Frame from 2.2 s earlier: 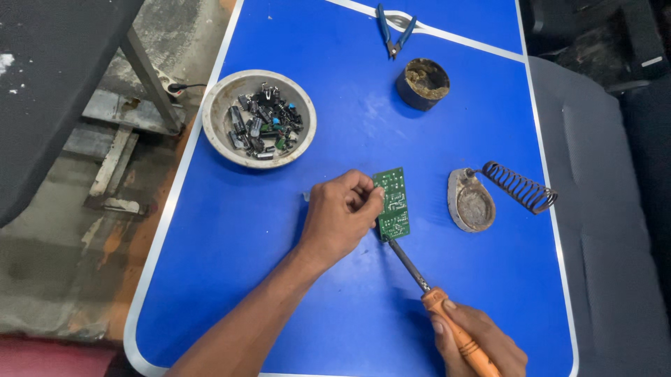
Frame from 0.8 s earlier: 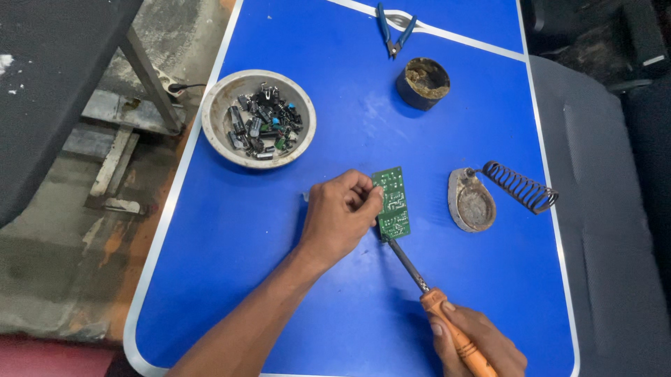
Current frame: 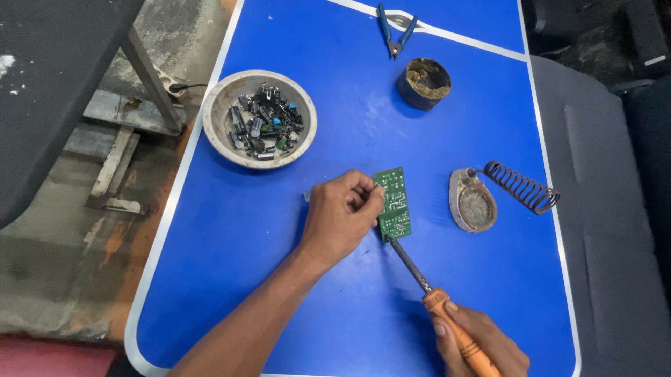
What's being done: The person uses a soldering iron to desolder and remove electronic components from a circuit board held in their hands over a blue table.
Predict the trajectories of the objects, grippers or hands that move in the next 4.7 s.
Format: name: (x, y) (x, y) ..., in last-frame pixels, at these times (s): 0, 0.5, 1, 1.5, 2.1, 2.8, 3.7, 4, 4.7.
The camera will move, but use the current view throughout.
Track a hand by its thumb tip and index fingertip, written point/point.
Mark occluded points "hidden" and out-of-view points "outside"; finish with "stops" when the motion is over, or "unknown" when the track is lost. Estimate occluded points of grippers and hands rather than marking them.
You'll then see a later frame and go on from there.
right hand: (440, 318)/(445, 306) (437, 317)/(445, 306) (430, 321)/(435, 307) (428, 322)/(432, 309) (428, 322)/(431, 309) (426, 322)/(428, 308) (446, 320)/(455, 304) (444, 316)/(449, 302) (443, 314)/(450, 301)

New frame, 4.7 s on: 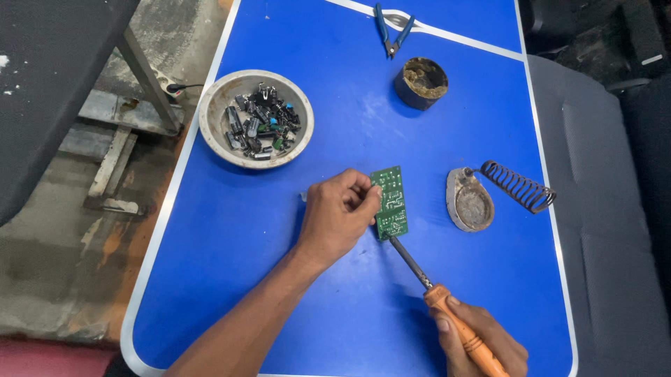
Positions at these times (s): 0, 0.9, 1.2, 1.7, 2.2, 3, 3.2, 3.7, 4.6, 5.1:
right hand: (441, 313)/(447, 300) (444, 314)/(453, 300) (445, 311)/(453, 296) (447, 308)/(457, 294) (444, 310)/(456, 296) (429, 317)/(433, 303) (437, 313)/(444, 297) (444, 308)/(453, 293) (434, 314)/(440, 302) (424, 318)/(430, 305)

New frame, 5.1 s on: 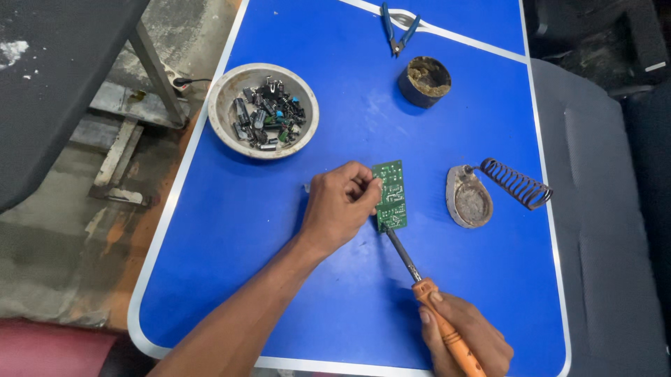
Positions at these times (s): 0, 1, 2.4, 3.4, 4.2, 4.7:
soldering iron with orange handle: (424, 289) (421, 292) (440, 279) (439, 281) (432, 283) (430, 285)
right hand: (421, 307)/(427, 294) (418, 308)/(421, 297) (450, 291)/(455, 277) (448, 296)/(455, 283) (441, 299)/(449, 287) (435, 302)/(442, 289)

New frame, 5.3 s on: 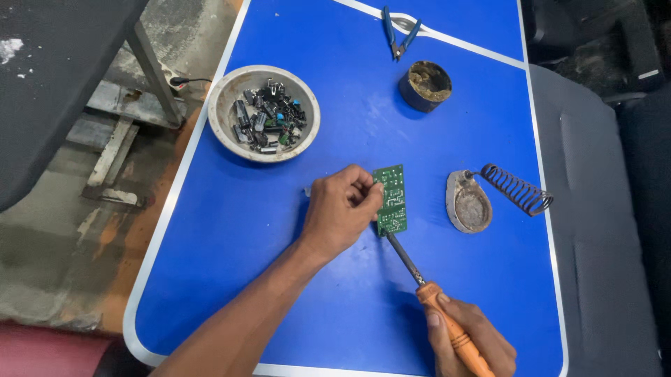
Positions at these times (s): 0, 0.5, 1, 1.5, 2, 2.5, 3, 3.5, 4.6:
right hand: (432, 310)/(435, 298) (438, 307)/(446, 298) (441, 309)/(449, 296) (439, 306)/(446, 295) (440, 306)/(447, 295) (432, 309)/(437, 297) (428, 310)/(434, 299) (427, 310)/(433, 299) (417, 312)/(421, 302)

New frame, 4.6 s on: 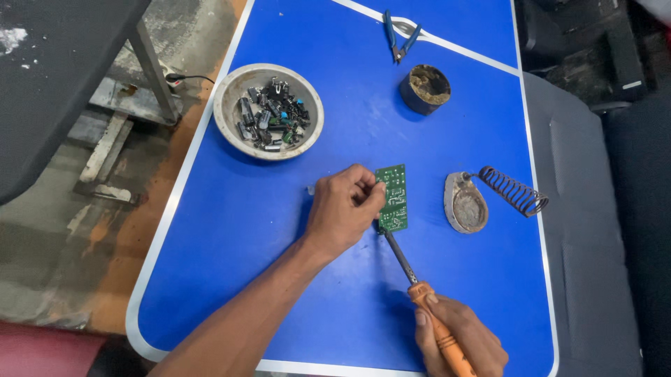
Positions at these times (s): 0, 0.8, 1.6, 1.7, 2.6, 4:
soldering iron with orange handle: (420, 292) (421, 292) (435, 290) stops
right hand: (418, 308)/(422, 298) (423, 305)/(425, 298) (440, 305)/(446, 295) (439, 303)/(444, 295) (435, 302)/(443, 295) (439, 301)/(447, 290)

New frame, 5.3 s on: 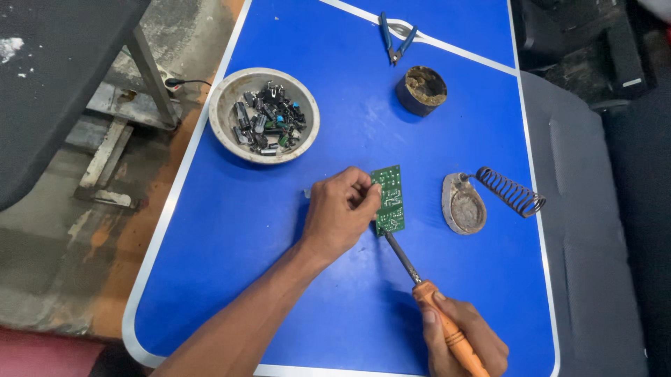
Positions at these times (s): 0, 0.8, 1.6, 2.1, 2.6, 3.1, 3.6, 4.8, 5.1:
right hand: (427, 307)/(432, 296) (436, 304)/(445, 295) (439, 300)/(445, 291) (434, 303)/(442, 293) (435, 303)/(442, 292) (435, 303)/(440, 292) (430, 304)/(438, 295) (416, 310)/(420, 301) (413, 314)/(417, 307)

